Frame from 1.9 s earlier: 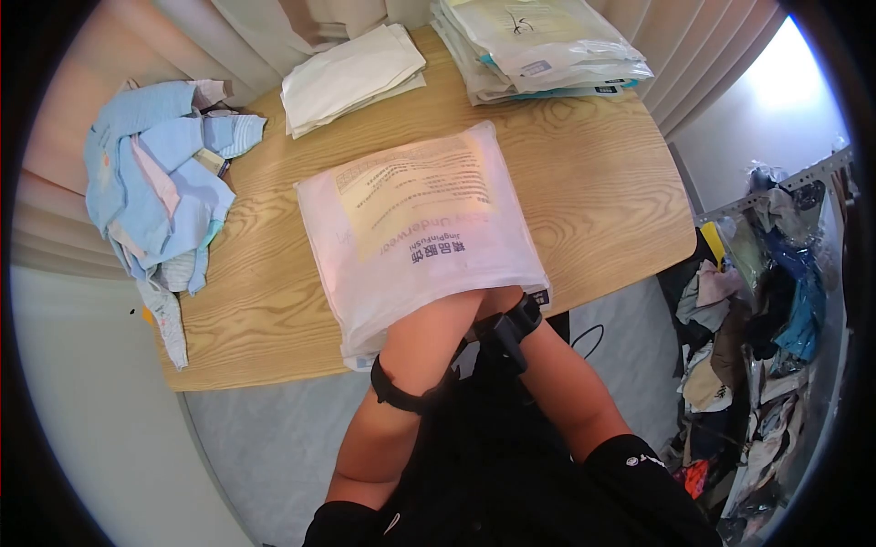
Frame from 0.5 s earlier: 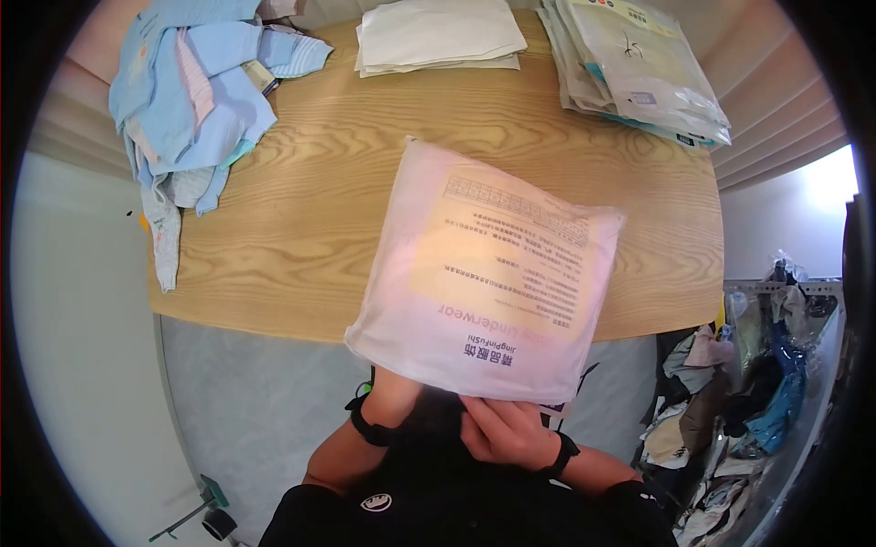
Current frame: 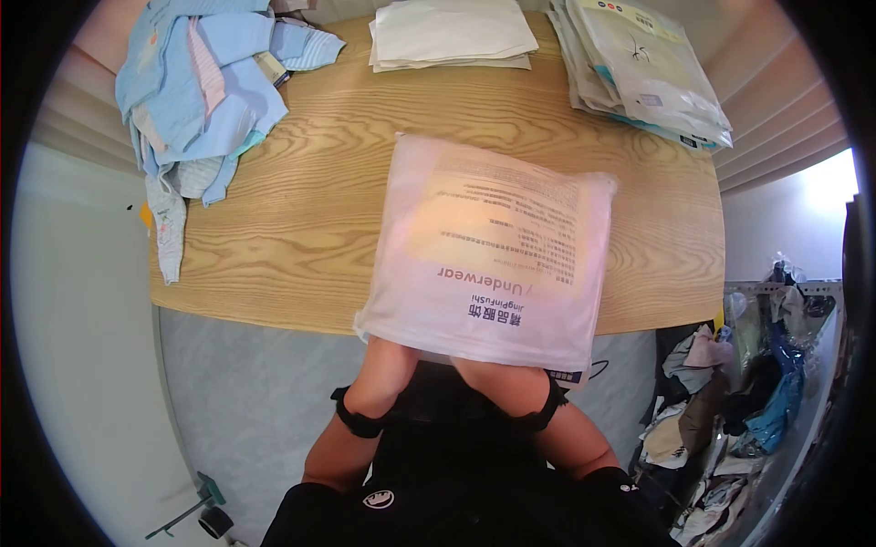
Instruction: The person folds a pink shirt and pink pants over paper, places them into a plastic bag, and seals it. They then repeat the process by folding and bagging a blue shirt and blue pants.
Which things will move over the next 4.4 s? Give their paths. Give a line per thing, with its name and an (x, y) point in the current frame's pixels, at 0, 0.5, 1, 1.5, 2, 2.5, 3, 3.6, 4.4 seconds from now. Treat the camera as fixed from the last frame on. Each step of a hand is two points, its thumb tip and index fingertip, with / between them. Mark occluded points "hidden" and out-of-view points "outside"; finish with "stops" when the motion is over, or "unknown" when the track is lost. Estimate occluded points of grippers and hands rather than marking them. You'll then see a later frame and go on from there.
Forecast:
plastic bag with pink clothes: (490, 257) (484, 251) (461, 229) (458, 228) (461, 227) (448, 225) (445, 222) (456, 225) (466, 206)
left hand: (405, 302)/(418, 274) (389, 323)/(361, 291) (385, 291)/(373, 259) (383, 293)/(378, 262) unknown
right hand: (458, 324)/(458, 302) (445, 326)/(445, 296) (432, 281)/(453, 234) (435, 274)/(441, 229) (439, 274)/(437, 234) (427, 266)/(419, 232) (417, 265)/(406, 239) (422, 311)/(410, 288) (550, 290)/(567, 221)

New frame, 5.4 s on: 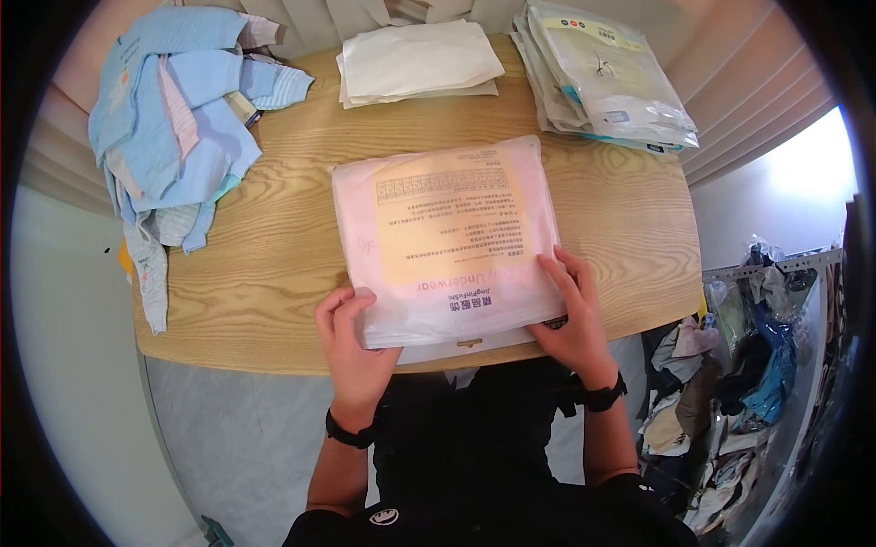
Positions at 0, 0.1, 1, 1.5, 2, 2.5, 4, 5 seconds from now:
plastic bag with pink clothes: (446, 246) (447, 246) (445, 244) (444, 242) (444, 241) (442, 241) (423, 231) (419, 232)
left hand: (388, 325)/(374, 300) (393, 325)/(374, 297) (375, 325)/(368, 300) (380, 320)/(371, 300) (390, 310)/(354, 277) (369, 309)/(350, 285) (344, 309)/(332, 297) (347, 310)/(334, 298)
right hand: (541, 312)/(547, 260) (541, 314)/(545, 259) (549, 307)/(545, 263) (549, 299)/(545, 264) (550, 303)/(545, 264) (558, 304)/(542, 265) (671, 122)/(635, 135) (661, 104)/(640, 112)

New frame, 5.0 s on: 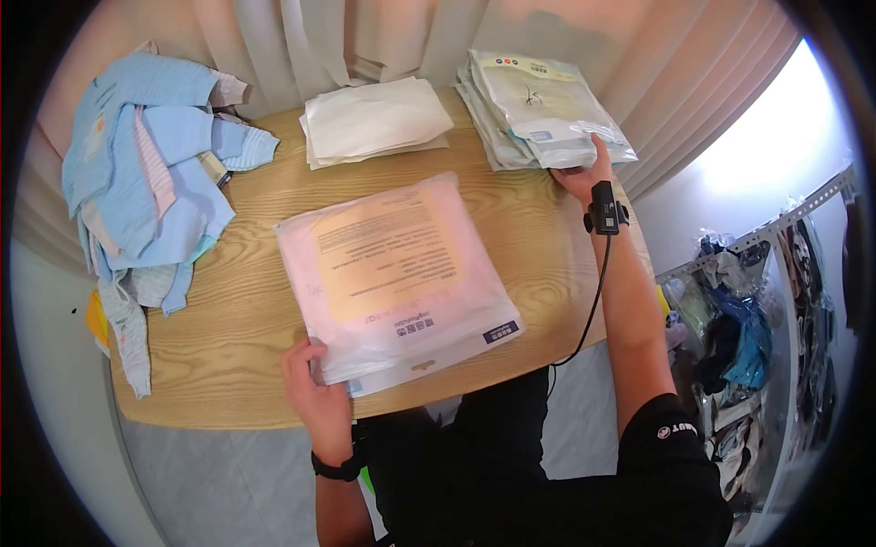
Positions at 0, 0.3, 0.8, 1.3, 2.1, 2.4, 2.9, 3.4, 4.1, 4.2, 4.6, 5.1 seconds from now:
stack of empty plastic bags: (542, 109) (539, 104) (544, 105) (544, 109) (544, 107) (554, 121) (601, 201) (605, 194) (572, 131) (558, 142) (577, 165) (601, 192)
right hand: (596, 133)/(577, 143) (585, 131)/(575, 135) (588, 121)/(575, 123) (587, 129)/(575, 127) (587, 129)/(577, 124) (598, 150)/(588, 143) (652, 247)/(634, 234) (656, 246)/(641, 231) (618, 180)/(607, 164) (606, 177)/(595, 165) (622, 209)/(607, 198) (646, 243)/(635, 232)

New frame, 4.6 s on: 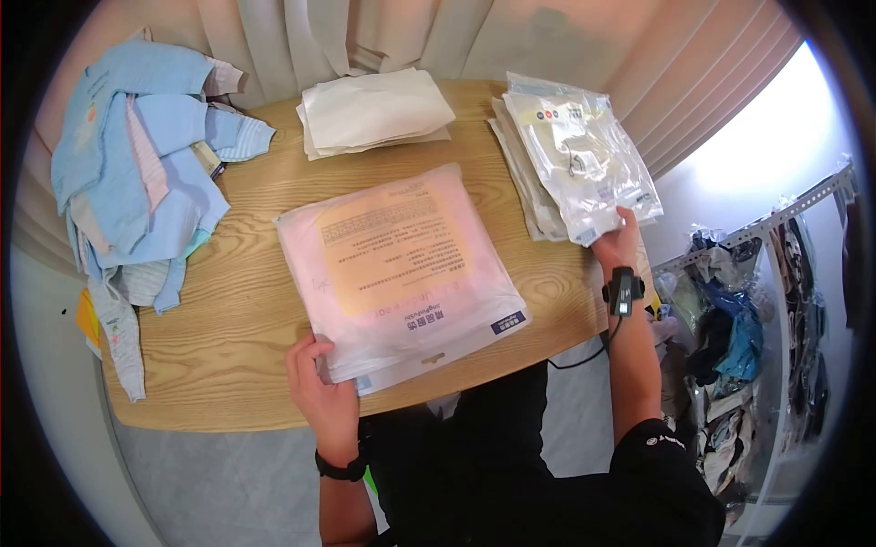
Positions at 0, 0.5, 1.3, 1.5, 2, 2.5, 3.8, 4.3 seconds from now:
plastic bag with pink clothes: (398, 272) (402, 269) (402, 319) (487, 283) (761, 200) (610, 93) (543, 108) (556, 105)
stack of empty plastic bags: (578, 160) (602, 186) (611, 197) (611, 197) (626, 203) (586, 219) (599, 234) (608, 224)
left hand: (345, 355)/(331, 345) (345, 356)/(330, 344) (376, 416)/(353, 421) (547, 473)/(549, 462) (621, 213)/(624, 174) (583, 255)/(581, 200) (597, 252)/(592, 195) (601, 230)/(599, 181)
right hand: (621, 204)/(605, 193) (643, 237)/(632, 227) (483, 356)/(472, 321) (571, 312)/(575, 287) (762, 255)/(752, 234) (634, 119)/(624, 112) (551, 130)/(548, 141) (686, 181)/(690, 158)

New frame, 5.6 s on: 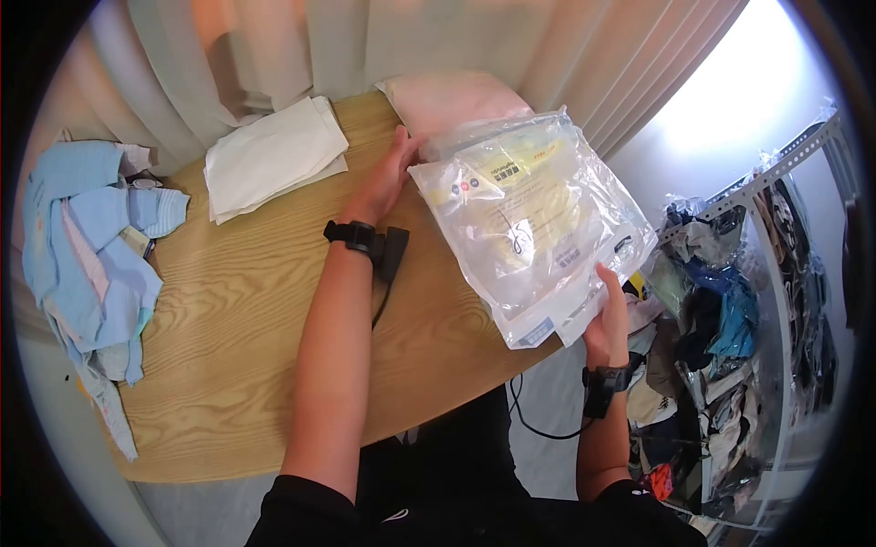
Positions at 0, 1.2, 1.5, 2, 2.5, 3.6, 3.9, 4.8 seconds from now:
stack of empty plastic bags: (531, 226) (541, 234) (537, 220) (541, 210) stops
light blue shirt: (59, 181) (59, 181) (59, 181) (59, 181) (59, 181) (358, 484) (321, 415) (316, 491)
left hand: (405, 124)/(431, 136) (417, 133)/(434, 154) (410, 130)/(431, 150) (375, 162)/(386, 179) (96, 262)/(85, 252) (207, 504)/(168, 472) (322, 503)/(262, 442) (248, 475)/(255, 416)
right hand: (603, 266)/(595, 251) (604, 280)/(594, 262) (599, 261)/(590, 245) (594, 339)/(584, 321) (440, 420)/(447, 415) (363, 457)/(338, 440) (353, 492)/(341, 475) outside

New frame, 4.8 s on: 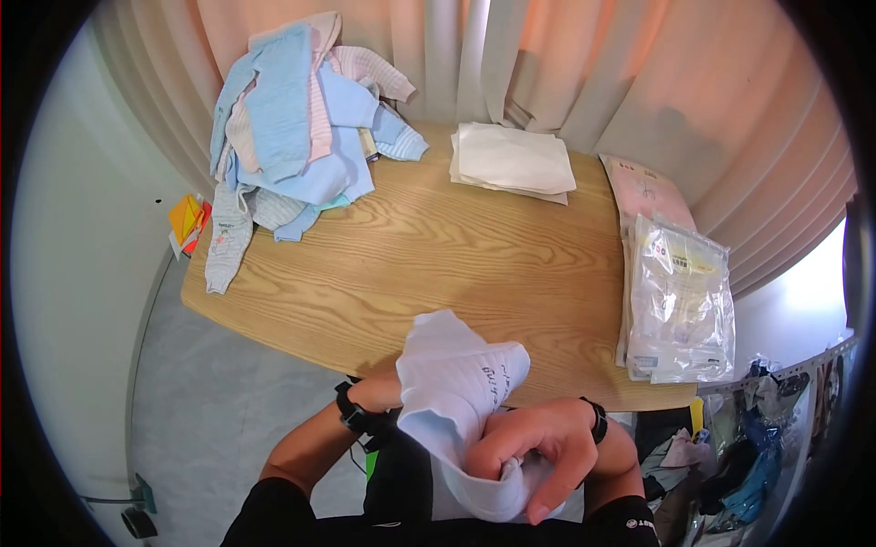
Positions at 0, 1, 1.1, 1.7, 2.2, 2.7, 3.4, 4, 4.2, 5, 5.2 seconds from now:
light blue shirt: (463, 397) (432, 300) (437, 298) (457, 295) (457, 295) (457, 295) (457, 295) (438, 339) (438, 341) (456, 350) (457, 347)
white paper sheet: (513, 159) (513, 159) (513, 159) (513, 159) (515, 155) (498, 116) (448, 270) stops
left hand: (403, 356)/(432, 319) (375, 349)/(356, 309) (389, 358)/(374, 312) (386, 311)/(372, 276) (389, 311)/(375, 280) (385, 311)/(373, 278) (380, 312)/(377, 287) (383, 316)/(362, 273) (397, 333)/(391, 279) (408, 350)/(406, 308) (409, 350)/(406, 306)
right hand: (542, 517)/(511, 500) (497, 347)/(497, 304) (498, 354)/(504, 309) (520, 215)/(521, 192) (522, 204)/(527, 177) (559, 147)/(552, 127) (499, 326)/(501, 270) (495, 330)/(505, 291) (494, 329)/(502, 294) (576, 288)/(581, 270) (554, 275)/(573, 246)

